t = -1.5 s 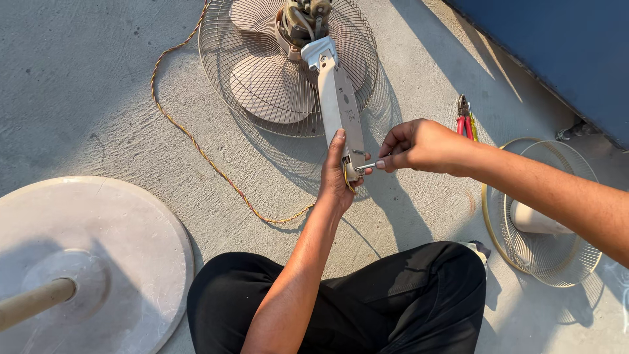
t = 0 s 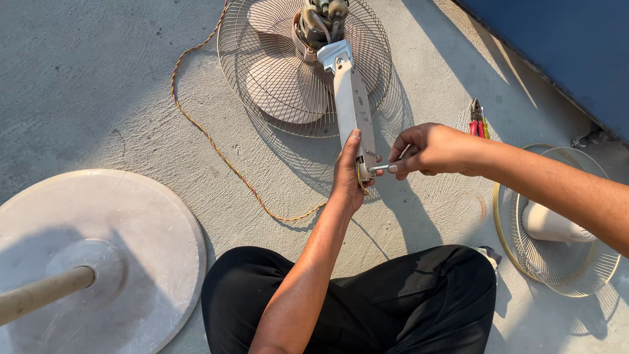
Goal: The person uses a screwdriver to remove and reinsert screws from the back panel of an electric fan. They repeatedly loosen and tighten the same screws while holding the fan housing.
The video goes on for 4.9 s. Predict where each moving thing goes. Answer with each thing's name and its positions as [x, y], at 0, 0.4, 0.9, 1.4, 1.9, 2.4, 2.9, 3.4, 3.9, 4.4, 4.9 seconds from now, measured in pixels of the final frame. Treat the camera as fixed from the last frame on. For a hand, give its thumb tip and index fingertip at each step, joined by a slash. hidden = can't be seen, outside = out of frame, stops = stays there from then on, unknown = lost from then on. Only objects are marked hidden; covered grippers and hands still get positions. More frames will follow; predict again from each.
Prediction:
electric fan head with white housing: [336, 57] [331, 56] [337, 57] [336, 54] [333, 57] [339, 58] [341, 65] [340, 66] [338, 74] [352, 130] [343, 145]
black-handled screwdriver: [395, 167] [391, 167] [392, 168] [397, 171] [415, 178] [395, 175] [391, 177] [385, 191] [376, 184] [389, 234] [451, 213]
left hand: [355, 134]/[368, 143] [351, 131]/[367, 141] [352, 134]/[364, 144] [352, 133]/[365, 141] [340, 134]/[366, 141] [355, 142]/[371, 143] [357, 150]/[370, 148] [356, 150]/[362, 151] [354, 134]/[344, 129] [364, 195]/[350, 185] [361, 208]/[342, 197]
right hand: [392, 173]/[392, 166] [404, 179]/[398, 165] [389, 175]/[397, 166] [392, 181]/[396, 170] [409, 162]/[408, 162] [388, 164]/[382, 169] [380, 184]/[382, 169] [378, 163]/[367, 163] [362, 180]/[354, 175] [379, 233]/[373, 227] [451, 193]/[445, 191]

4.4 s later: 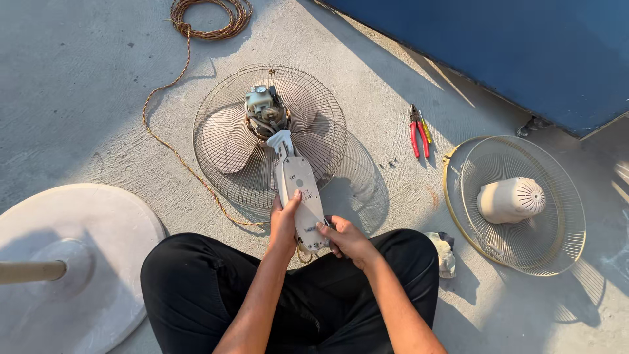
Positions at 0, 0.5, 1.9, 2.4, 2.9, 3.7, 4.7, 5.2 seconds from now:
electric fan head with white housing: [281, 142] [277, 155] [271, 159] [272, 156] [275, 162] [274, 152] stops
black-handled screwdriver: [329, 226] [389, 203] [394, 169] [392, 169] [344, 183] [321, 168] stops
small metal screw: hidden hidden [380, 176] [380, 155] [321, 178] [301, 168] stops
left hand: [296, 193]/[293, 189] [295, 203]/[290, 202] [285, 204]/[283, 211] [296, 194]/[285, 192] [298, 194]/[294, 188] [295, 182]/[294, 179] stops
right hand: [316, 225]/[317, 223] [383, 185]/[381, 185] [386, 167]/[390, 169] [385, 153]/[388, 154] [327, 176]/[326, 175] [305, 168]/[306, 166] [303, 169]/[304, 168] [303, 171]/[306, 171]

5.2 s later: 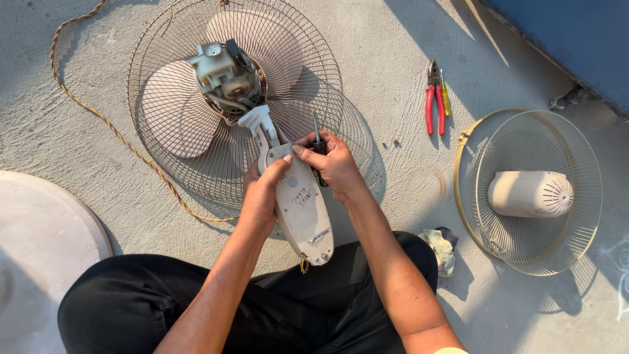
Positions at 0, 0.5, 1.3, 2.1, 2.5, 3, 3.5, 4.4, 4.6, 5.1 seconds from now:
black-handled screwdriver: [319, 148] [317, 150] [316, 151] [318, 151] [321, 150] [344, 146] [350, 122] [329, 140] stops
right hand: [297, 149]/[300, 146] [296, 150]/[295, 148] [293, 149]/[298, 151] [297, 149]/[294, 142] [297, 149]/[301, 149] [342, 130]/[340, 124] [347, 139]/[359, 115] [331, 147]/[359, 125] stops

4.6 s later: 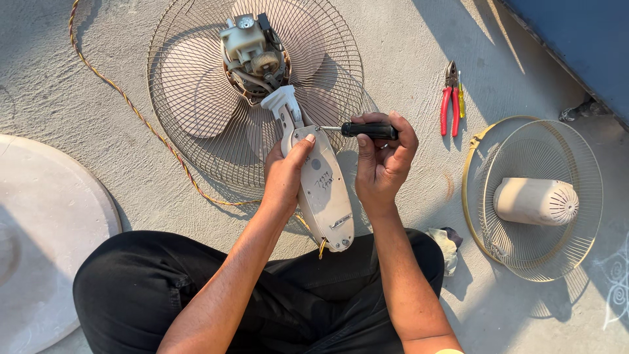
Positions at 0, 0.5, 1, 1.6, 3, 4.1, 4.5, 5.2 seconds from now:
black-handled screwdriver: [358, 130] [357, 129] [355, 124] [351, 120] [349, 112] [349, 113] [352, 114] [347, 114]
right hand: [359, 137]/[391, 116] [358, 137]/[387, 114] [354, 128]/[381, 100] [346, 119]/[378, 89] [346, 114]/[370, 79] [347, 108]/[375, 75] [348, 110]/[379, 80] [346, 113]/[376, 79]

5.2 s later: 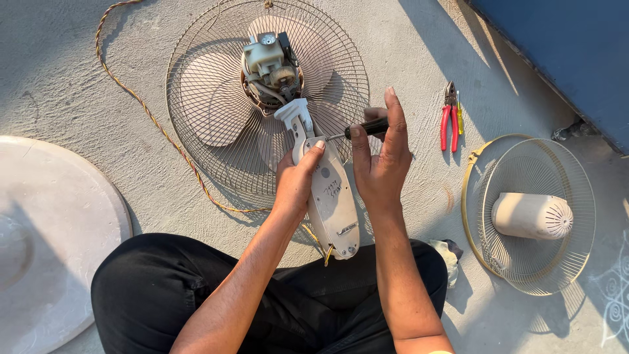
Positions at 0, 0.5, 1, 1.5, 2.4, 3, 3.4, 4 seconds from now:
black-handled screwdriver: [359, 130] [357, 129] [357, 129] [355, 130] [352, 130] [357, 133] [349, 141] [353, 138]
small metal screw: [326, 140] [325, 138] [324, 137] [324, 137] [324, 137] [325, 142] [316, 149] [322, 143]
left hand: [319, 145]/[319, 152] [319, 145]/[319, 149] [319, 145]/[318, 150] [318, 145]/[318, 149] [318, 145]/[317, 148] [320, 159]/[322, 155] stops
right hand: [357, 129]/[387, 99] [364, 126]/[386, 99] [355, 126]/[379, 103] [350, 127]/[372, 100] [353, 127]/[370, 98] [361, 137]/[373, 119] [347, 147]/[362, 133] [348, 144]/[357, 134]

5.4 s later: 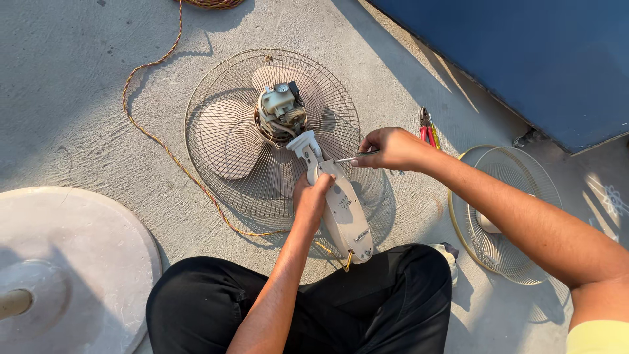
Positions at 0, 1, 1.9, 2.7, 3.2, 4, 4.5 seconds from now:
left hand: [329, 177]/[327, 173] [327, 178]/[326, 174] [319, 169]/[320, 170] stops

